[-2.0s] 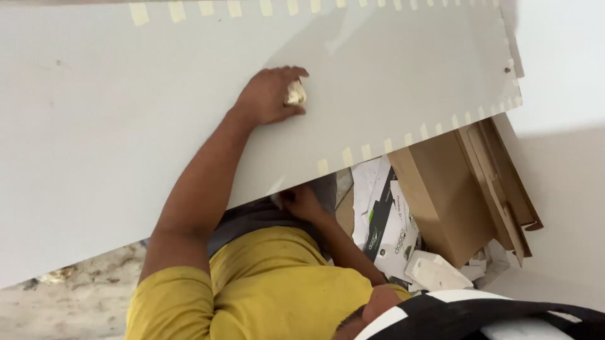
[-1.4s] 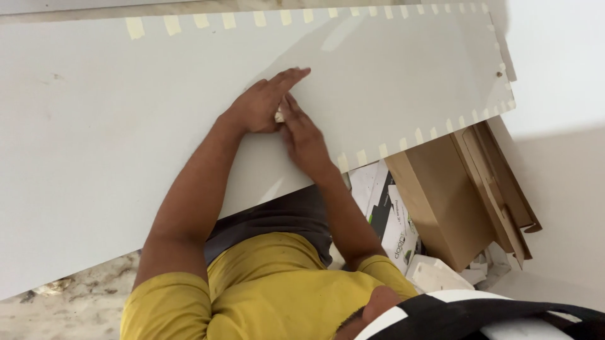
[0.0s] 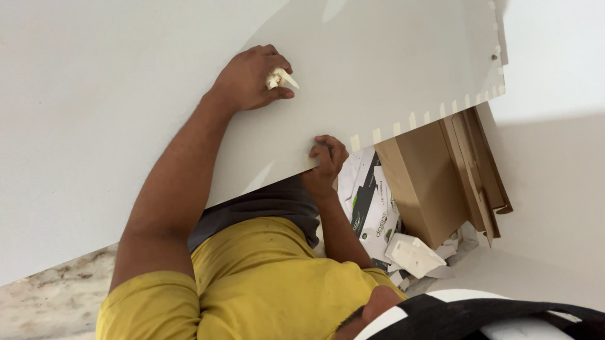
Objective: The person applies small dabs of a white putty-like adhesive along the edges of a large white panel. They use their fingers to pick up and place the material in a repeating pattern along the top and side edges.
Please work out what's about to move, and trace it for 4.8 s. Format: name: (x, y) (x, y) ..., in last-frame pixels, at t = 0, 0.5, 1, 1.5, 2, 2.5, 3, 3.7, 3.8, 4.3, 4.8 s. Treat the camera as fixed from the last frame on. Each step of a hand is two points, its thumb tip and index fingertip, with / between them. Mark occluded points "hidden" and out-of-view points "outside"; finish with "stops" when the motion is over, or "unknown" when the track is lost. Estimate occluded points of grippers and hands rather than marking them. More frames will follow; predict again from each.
right hand: (307, 153)/(312, 156) (308, 168)/(316, 160) (319, 169)/(320, 170) (273, 185)/(279, 168) (337, 163)/(360, 145) (333, 155)/(340, 146) (336, 162)/(342, 155) (337, 142)/(342, 147) (343, 162)/(342, 166) (315, 161)/(316, 156) (345, 158)/(343, 158)

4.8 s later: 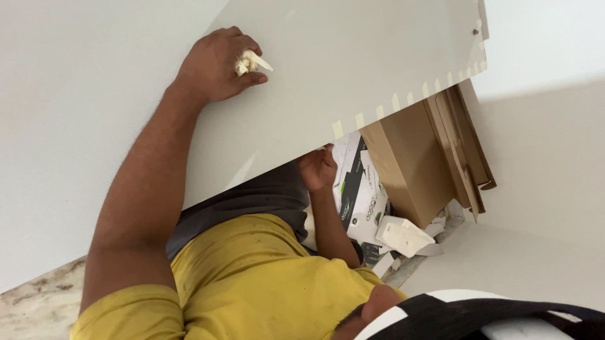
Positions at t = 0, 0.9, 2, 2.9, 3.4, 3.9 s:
right hand: (331, 145)/(328, 145) (368, 137)/(379, 130) (336, 138)/(344, 121) (363, 144)/(362, 137) (320, 140)/(319, 138) (385, 132)/(377, 135)

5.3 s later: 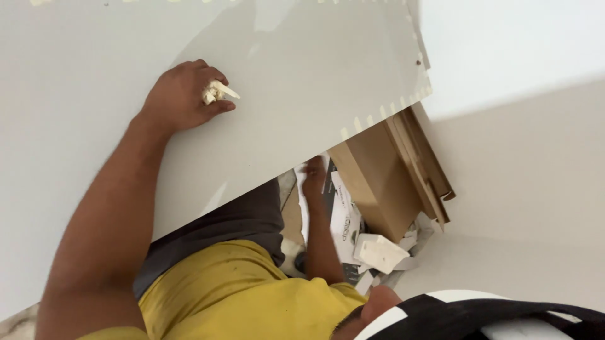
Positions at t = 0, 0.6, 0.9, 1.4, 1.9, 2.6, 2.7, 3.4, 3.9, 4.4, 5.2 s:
crumpled wad of masking tape: (216, 92) (220, 90) (219, 90) (217, 89) (218, 87) (217, 89) (216, 92) (212, 89) (214, 94) (210, 89) (213, 75)
left hand: (232, 108)/(222, 85) (236, 106)/(226, 84) (235, 107)/(224, 84) (233, 106)/(223, 82) (233, 103)/(223, 80) (233, 104)/(223, 81) (232, 107)/(221, 84) (227, 103)/(217, 81) (231, 108)/(220, 87) (228, 104)/(215, 83) (230, 91)/(220, 69)
right hand: (311, 171)/(307, 169) (350, 145)/(355, 145) (331, 147)/(351, 122) (336, 140)/(346, 142) (345, 146)/(351, 131) (350, 143)/(344, 149) (358, 142)/(350, 147) (362, 136)/(379, 132) (352, 130)/(352, 116) (352, 134)/(351, 117) (283, 170)/(284, 170)

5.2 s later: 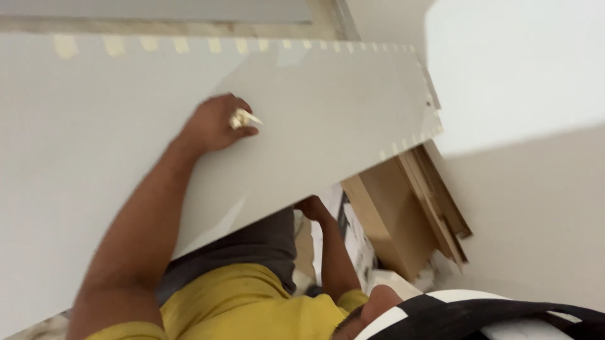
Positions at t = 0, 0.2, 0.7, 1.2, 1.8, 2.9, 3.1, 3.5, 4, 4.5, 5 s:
crumpled wad of masking tape: (241, 119) (237, 110) (244, 89) (215, 77) (212, 84) (205, 82) (203, 82) (203, 84) (204, 85) (202, 84) (199, 76)
left hand: (254, 132)/(247, 114) (251, 124)/(243, 103) (236, 83)/(231, 40) (155, 45)/(143, 40) (85, 45)/(72, 48) (57, 38)/(55, 42) (62, 33)/(59, 40) (51, 39)/(57, 45) (39, 7)/(29, 8) (66, 13)/(35, 9) outside
right hand: (295, 207)/(297, 207) (352, 185)/(347, 183) (249, 80)/(240, 62) (218, 49)/(213, 65) (211, 58)/(207, 62) (205, 57)/(201, 58) (205, 57)/(201, 59) (203, 57)/(199, 59) (204, 56)/(200, 61) (204, 55)/(198, 60) (196, 66)/(200, 30)

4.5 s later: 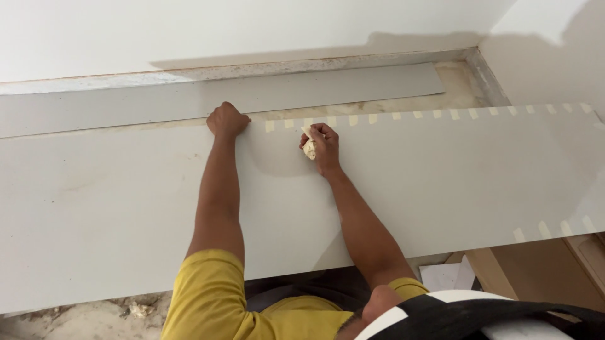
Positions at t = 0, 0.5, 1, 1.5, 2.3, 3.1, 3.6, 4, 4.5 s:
crumpled wad of masking tape: (309, 146) (308, 142) (324, 138) (321, 142) (319, 140) (316, 139) (316, 139) (317, 139) (314, 142)
left hand: (248, 118)/(236, 118) (247, 90)/(238, 101) (282, 125)/(275, 116) (273, 134)/(268, 129) (273, 124)/(273, 124) (272, 117)/(272, 114) (266, 129)/(266, 125) (252, 106)/(251, 107) (265, 121)/(257, 120)
right hand: (311, 128)/(308, 132) (306, 136)/(311, 114) (324, 125)/(318, 127) (324, 128)/(320, 133) (322, 127)/(318, 132) (320, 126)/(315, 130) (320, 126)/(315, 129) (321, 125)/(317, 129) (317, 129)/(313, 128)

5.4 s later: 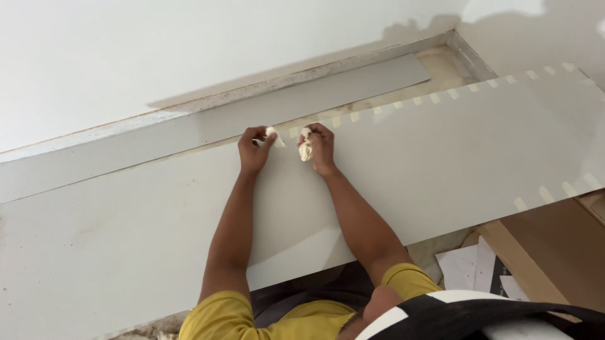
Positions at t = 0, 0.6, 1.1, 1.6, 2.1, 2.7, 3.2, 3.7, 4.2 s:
crumpled wad of masking tape: (305, 147) (304, 146) (312, 143) (296, 140) (273, 134) (274, 144) (274, 141) (279, 129) (275, 143)
left hand: (273, 135)/(266, 130) (287, 138)/(289, 129) (320, 164)/(310, 138) (311, 152)/(296, 128) (272, 126)/(276, 128) (277, 138)/(274, 127) (278, 133)/(279, 136) (279, 132)/(275, 117) (283, 144)/(270, 137)
right hand: (311, 135)/(306, 131) (311, 135)/(305, 116) (319, 125)/(306, 117) (302, 129)/(287, 121) (307, 131)/(284, 119) (294, 131)/(291, 131) (287, 137)/(287, 138) (310, 133)/(286, 123) (337, 122)/(300, 116)

